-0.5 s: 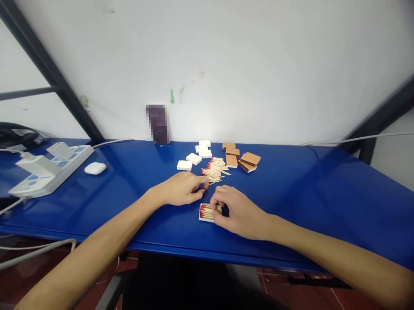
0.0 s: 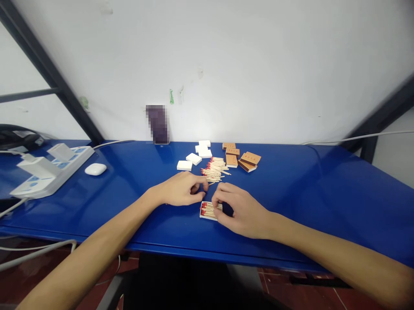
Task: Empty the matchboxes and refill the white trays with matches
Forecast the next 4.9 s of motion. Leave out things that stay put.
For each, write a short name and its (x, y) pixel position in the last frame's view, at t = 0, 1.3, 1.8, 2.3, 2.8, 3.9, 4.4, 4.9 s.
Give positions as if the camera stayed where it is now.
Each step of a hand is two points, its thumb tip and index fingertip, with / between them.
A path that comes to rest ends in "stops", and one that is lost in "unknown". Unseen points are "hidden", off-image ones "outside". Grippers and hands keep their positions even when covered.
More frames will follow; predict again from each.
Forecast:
white tray filled with matches: (210, 211) (210, 213) (212, 196) (210, 184) (208, 179) (207, 182) hidden hidden
orange matchbox sleeve: (251, 158) (250, 157) (250, 157) (238, 159) (222, 179) (214, 183) (212, 187) (219, 177)
left hand: (201, 195)/(205, 195) (208, 226)/(206, 205) (207, 202)/(205, 194) (206, 191)/(205, 180) (206, 185)/(204, 173) (215, 199)/(217, 170) (219, 208)/(219, 177) (211, 187)/(210, 173)
right hand: (217, 210)/(217, 211) (246, 160)/(246, 151) (248, 159)/(247, 149) (241, 167)/(237, 158) (229, 186)/(224, 178) (223, 192)/(218, 180) (219, 201)/(215, 188) (226, 187)/(225, 180)

